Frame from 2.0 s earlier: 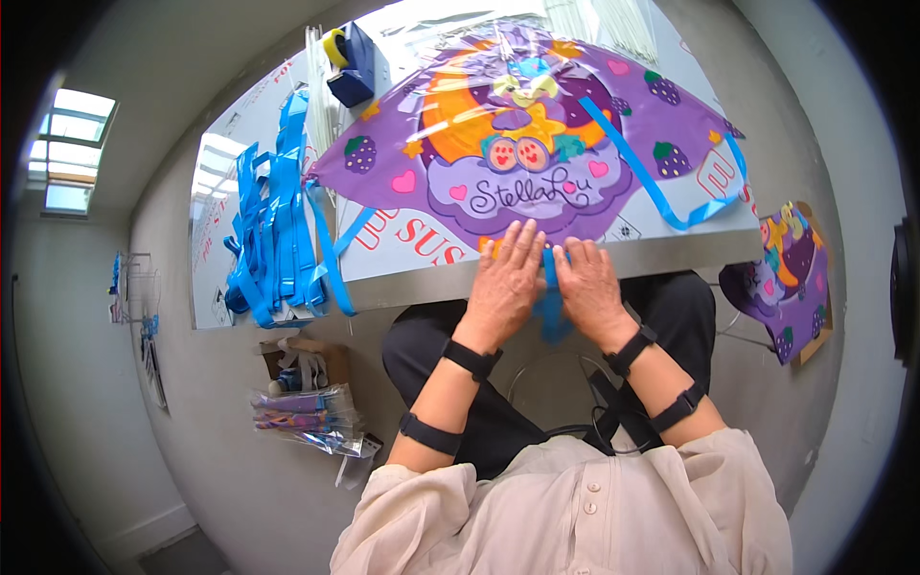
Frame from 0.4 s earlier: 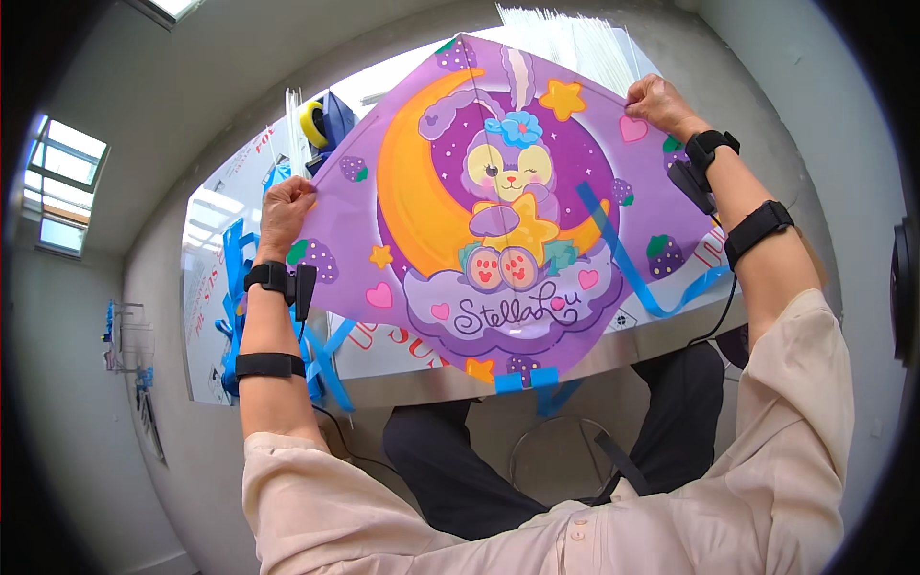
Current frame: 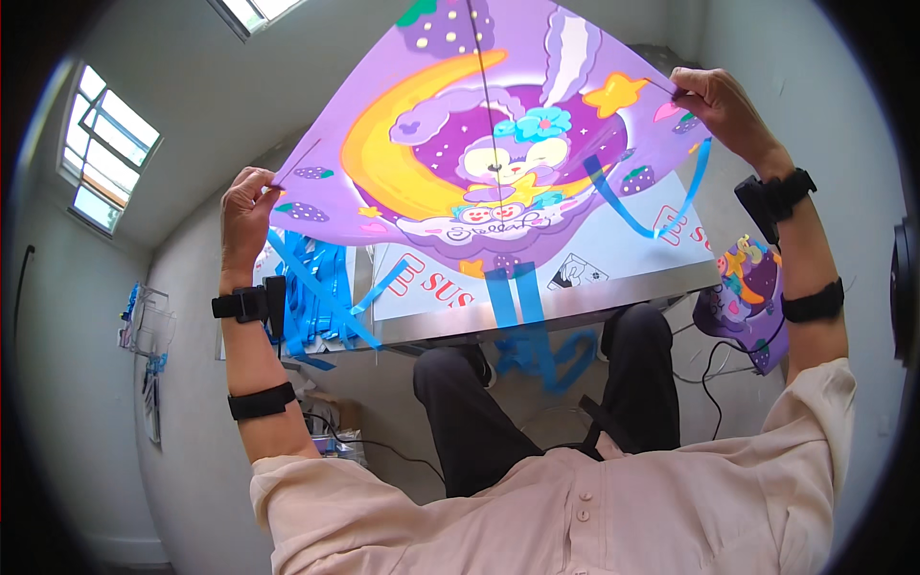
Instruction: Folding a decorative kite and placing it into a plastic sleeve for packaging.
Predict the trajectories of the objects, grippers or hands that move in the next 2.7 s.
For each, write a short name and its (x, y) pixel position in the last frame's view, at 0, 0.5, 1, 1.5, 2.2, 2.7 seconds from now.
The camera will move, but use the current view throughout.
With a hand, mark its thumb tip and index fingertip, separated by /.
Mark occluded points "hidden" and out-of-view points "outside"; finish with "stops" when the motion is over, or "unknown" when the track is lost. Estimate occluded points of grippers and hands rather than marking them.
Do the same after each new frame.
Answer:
purple cartoon kite with blue ribbon tails: (496, 165) (524, 331) (494, 302) (490, 293) (512, 284) (504, 275)
left hand: (279, 183)/(280, 180) (450, 123)/(462, 118) (147, 166)/(183, 114) (219, 177)/(212, 150) (190, 232)/(192, 236) (134, 214)/(128, 220)
right hand: (672, 92)/(677, 87) (548, 138)/(570, 135) (607, 143)/(617, 132) (620, 161)/(635, 154) (685, 185)/(700, 174) (718, 231)/(728, 226)

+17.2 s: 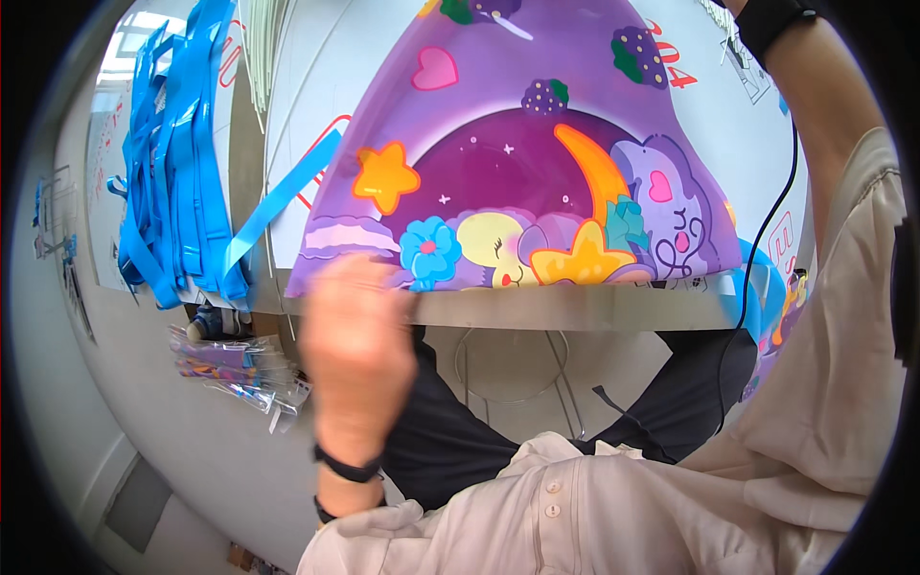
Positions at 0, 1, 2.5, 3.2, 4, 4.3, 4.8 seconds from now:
purple cartoon kite with blue ribbon tails: (525, 165) (543, 173) (587, 178) (595, 177) (504, 131) (632, 196) (606, 180)
left hand: (382, 303)/(373, 279) (535, 316)/(554, 256) (678, 290)/(705, 240) (667, 269)/(698, 234) unknown
right hand: outside (567, 329)/(579, 272) (711, 227)/(714, 228) (727, 244)/(730, 241) (839, 294)/(837, 288) (863, 276)/(867, 258) (718, 241)/(727, 226)

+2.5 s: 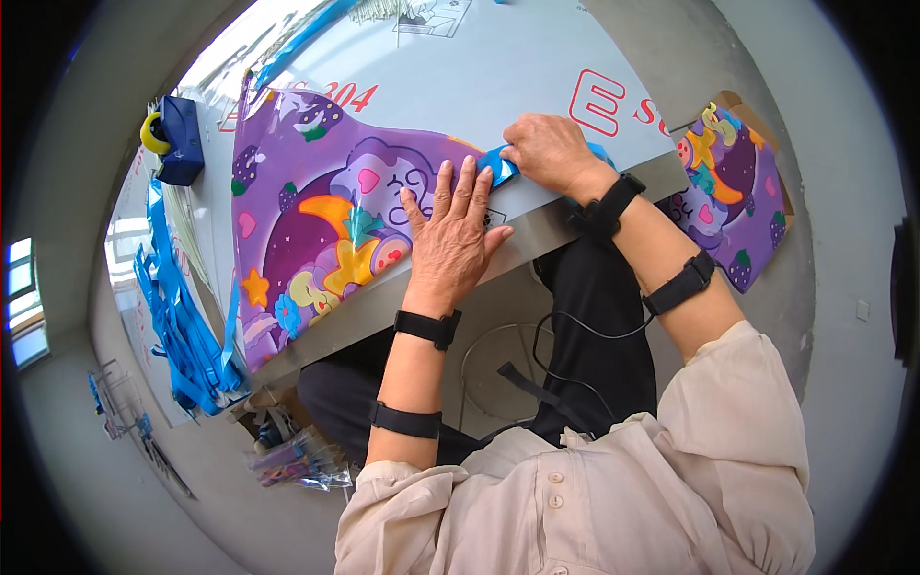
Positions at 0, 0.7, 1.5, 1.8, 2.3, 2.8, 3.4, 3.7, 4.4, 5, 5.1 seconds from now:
left hand: (506, 228)/(485, 170) (474, 220)/(476, 171) unknown
right hand: (507, 151)/(518, 148) (536, 149)/(538, 145) (759, 80)/(752, 76) (746, 28)/(728, 6) (520, 156)/(514, 138) (505, 166)/(501, 135) (505, 209)/(494, 182) (508, 209)/(493, 179) (513, 206)/(492, 182) (437, 288)/(401, 226) (437, 286)/(404, 222)

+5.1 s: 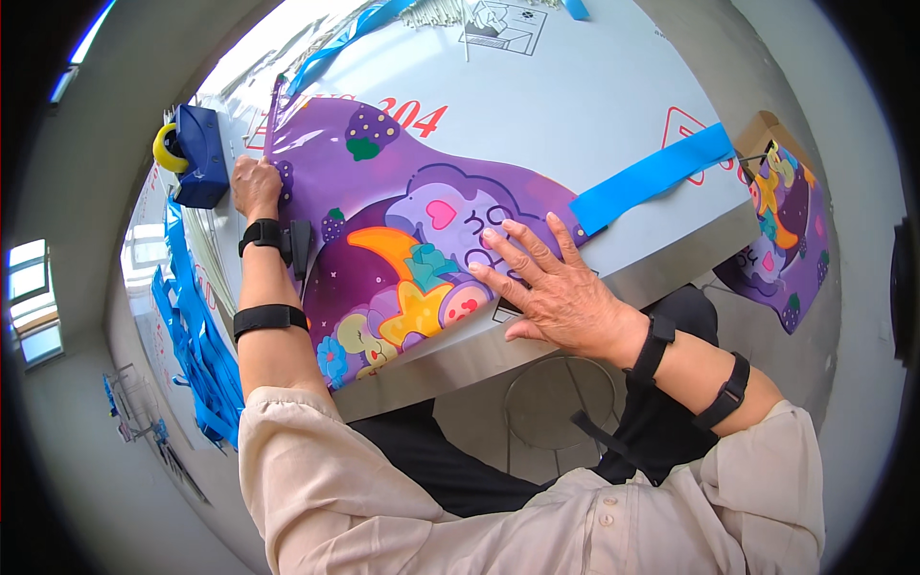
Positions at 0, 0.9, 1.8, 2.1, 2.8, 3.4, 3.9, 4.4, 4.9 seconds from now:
purple cartoon kite with blue ribbon tails: (391, 237) (392, 239) (370, 261) (367, 264) (374, 249) (378, 244) (375, 246) (335, 289) (368, 240)
left hand: (266, 156)/(257, 166) (273, 150)/(259, 150) (390, 386)/(352, 354) (361, 391)/(327, 365) (587, 264)/(554, 213) (597, 257)/(571, 205) (602, 253)/(572, 202) (610, 245)/(574, 203) (604, 253)/(563, 235)

